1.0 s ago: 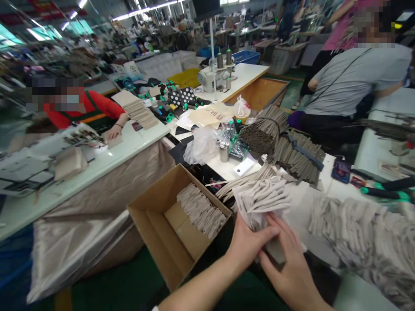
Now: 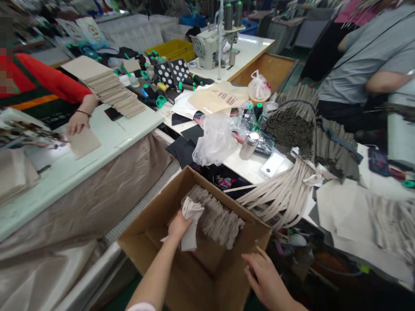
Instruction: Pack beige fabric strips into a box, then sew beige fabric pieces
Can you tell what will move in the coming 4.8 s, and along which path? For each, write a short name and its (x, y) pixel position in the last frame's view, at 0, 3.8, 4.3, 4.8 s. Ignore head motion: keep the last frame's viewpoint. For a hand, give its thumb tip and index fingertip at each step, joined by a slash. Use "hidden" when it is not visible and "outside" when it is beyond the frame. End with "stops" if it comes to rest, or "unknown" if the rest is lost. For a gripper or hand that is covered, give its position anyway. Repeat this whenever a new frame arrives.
right hand: (250, 271)/(240, 261) outside outside outside

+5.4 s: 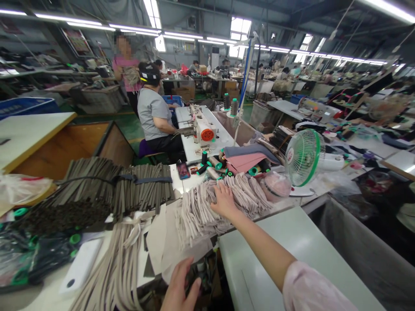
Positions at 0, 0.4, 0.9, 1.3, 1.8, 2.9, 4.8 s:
left hand: (193, 277)/(194, 260) (189, 285)/(191, 267) (187, 295)/(188, 273) (183, 299)/(185, 276) (186, 302)/(188, 275) (175, 230)/(179, 231) (188, 204)/(183, 211)
right hand: (213, 204)/(213, 187) (205, 211)/(205, 193) (196, 214)/(196, 195) (196, 213)/(195, 195) (189, 224)/(187, 202) (187, 227)/(187, 204) (242, 184)/(243, 186)

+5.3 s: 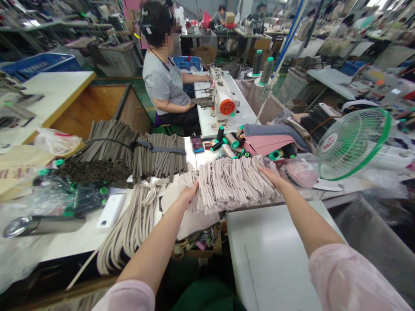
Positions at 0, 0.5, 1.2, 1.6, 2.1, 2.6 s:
thick stack of beige fabric pieces: (233, 182) (226, 182) (232, 179) (237, 176) (239, 173) (173, 220)

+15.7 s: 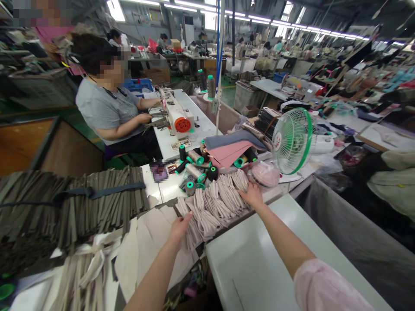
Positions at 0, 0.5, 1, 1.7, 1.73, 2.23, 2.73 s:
thick stack of beige fabric pieces: (216, 205) (215, 205) (218, 205) (218, 204) (219, 204) (176, 283) hidden
left hand: (193, 211)/(189, 220) (200, 211)/(196, 213) unknown
right hand: (239, 191)/(248, 184) (237, 192)/(246, 184) (233, 195)/(233, 188) (236, 195)/(235, 186) (236, 195)/(236, 186) (210, 266)/(218, 237) outside

